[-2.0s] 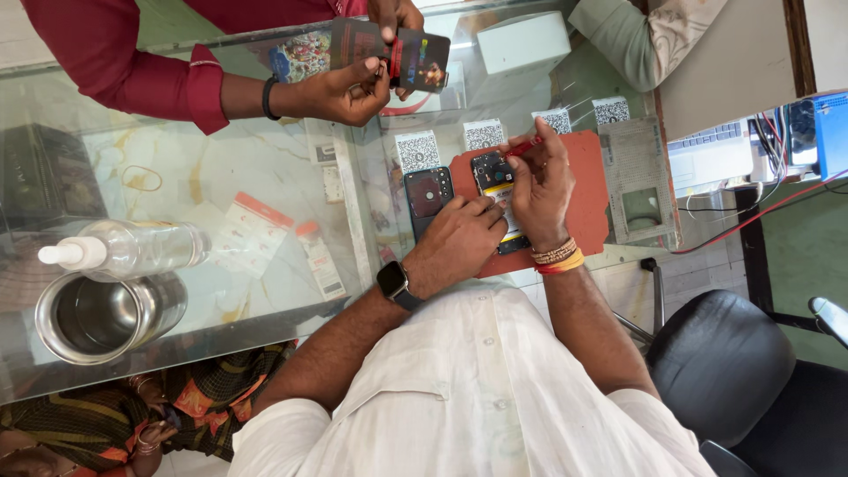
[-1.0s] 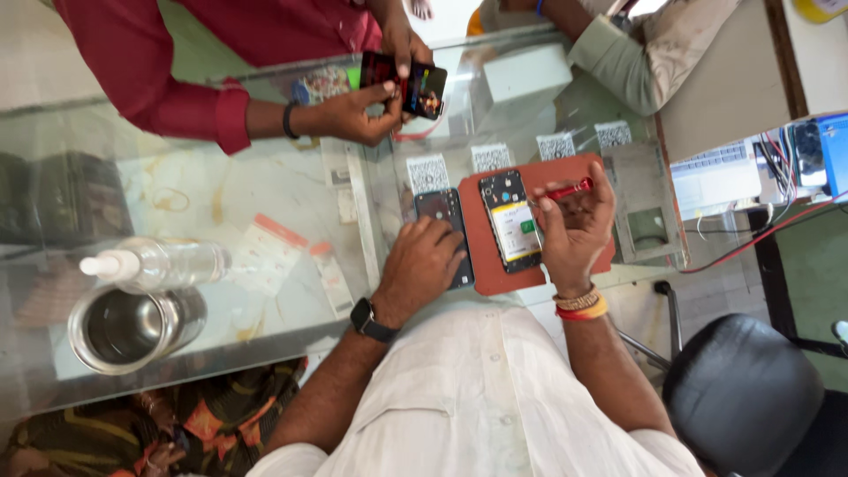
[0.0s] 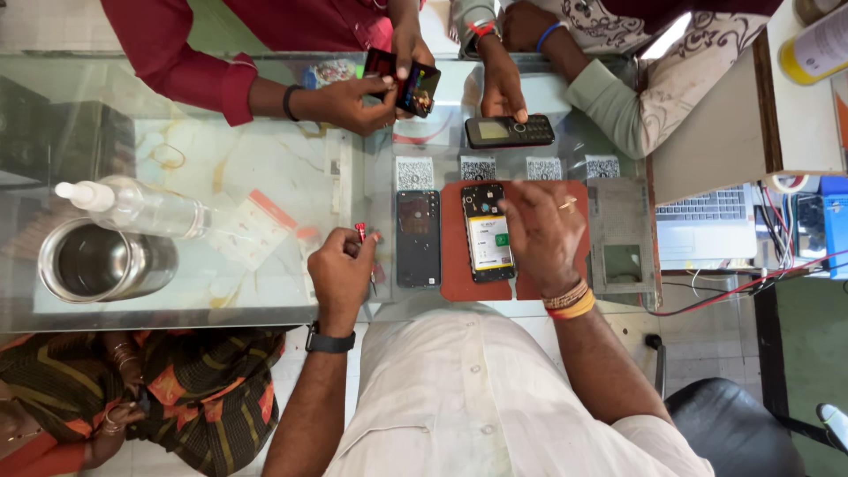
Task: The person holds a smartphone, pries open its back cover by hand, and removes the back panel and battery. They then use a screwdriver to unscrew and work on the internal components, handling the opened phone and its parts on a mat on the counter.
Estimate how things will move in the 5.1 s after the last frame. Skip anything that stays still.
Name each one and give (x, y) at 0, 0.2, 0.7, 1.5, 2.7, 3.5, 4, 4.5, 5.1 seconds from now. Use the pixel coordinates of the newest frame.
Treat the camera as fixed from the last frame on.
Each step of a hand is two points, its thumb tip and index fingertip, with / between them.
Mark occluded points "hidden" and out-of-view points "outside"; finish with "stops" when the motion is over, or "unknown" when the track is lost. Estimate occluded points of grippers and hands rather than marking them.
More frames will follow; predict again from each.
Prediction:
small red screwdriver: (362, 238) (373, 232) (393, 233) stops
black and red keypad phone: (509, 131) (509, 131) (535, 143) (503, 191) (513, 205) stops
red phone back cover: (510, 97) (518, 110) (535, 144) (505, 191) (517, 205) (514, 205) (514, 208) stops
left hand: (375, 236)/(361, 242) (387, 229)/(370, 229) (390, 222)/(374, 215) (508, 201)/(487, 140) (512, 209)/(510, 164) (508, 237)/(505, 163) (512, 239)/(509, 163) stops
right hand: (504, 203)/(517, 184) (526, 183)/(546, 154) (542, 162)/(548, 145) (539, 227)/(538, 213) (535, 244)/(535, 210) (530, 237)/(532, 210) (537, 238)/(533, 214) stops

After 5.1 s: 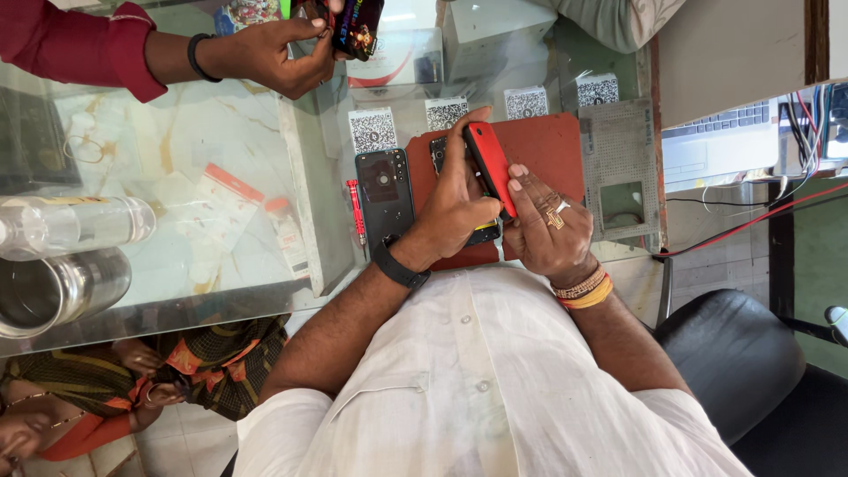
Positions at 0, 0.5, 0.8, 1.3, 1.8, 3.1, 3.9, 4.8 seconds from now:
black and red keypad phone: (488, 171) (477, 145) (512, 187) (512, 219) (512, 229) (504, 253) (510, 255) (505, 237)
red phone back cover: (493, 170) (477, 144) (513, 195) (517, 222) (517, 231) (511, 254) (515, 259) (521, 270)
left hand: (495, 205)/(487, 109) (469, 143)/(471, 107) (466, 174)/(498, 177) (519, 215)/(534, 160) (519, 238)/(529, 178) (508, 259)/(521, 208) (508, 229)/(517, 217) (499, 238)/(518, 192)
right hand: (518, 205)/(515, 175) (502, 199)/(532, 158) (546, 183)/(553, 163) (545, 181)/(554, 173) (544, 182)/(554, 180) (521, 211)/(526, 205) (531, 199)/(527, 211) (520, 223)/(550, 239)

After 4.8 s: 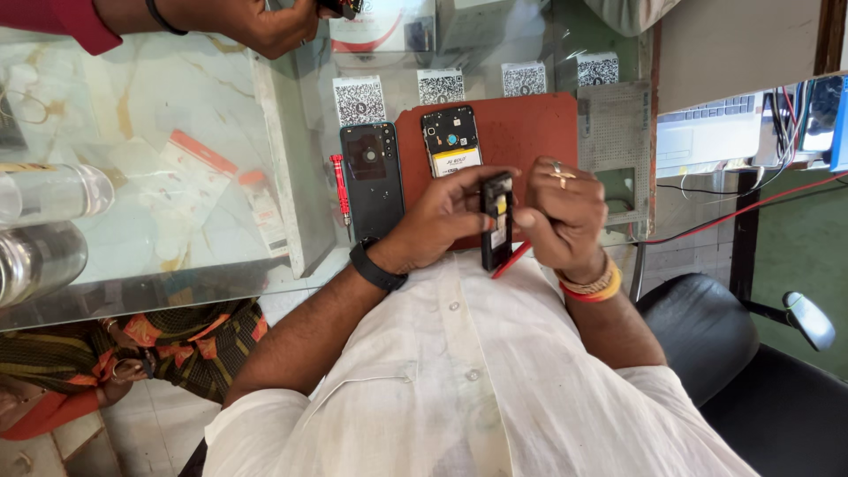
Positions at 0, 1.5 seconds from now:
black and red keypad phone: (497, 221) (547, 119)
red phone back cover: (514, 257) (580, 136)
left hand: (491, 223)/(512, 174) (467, 173)/(436, 117)
right hand: (516, 209)/(544, 226) (584, 91)/(582, 69)

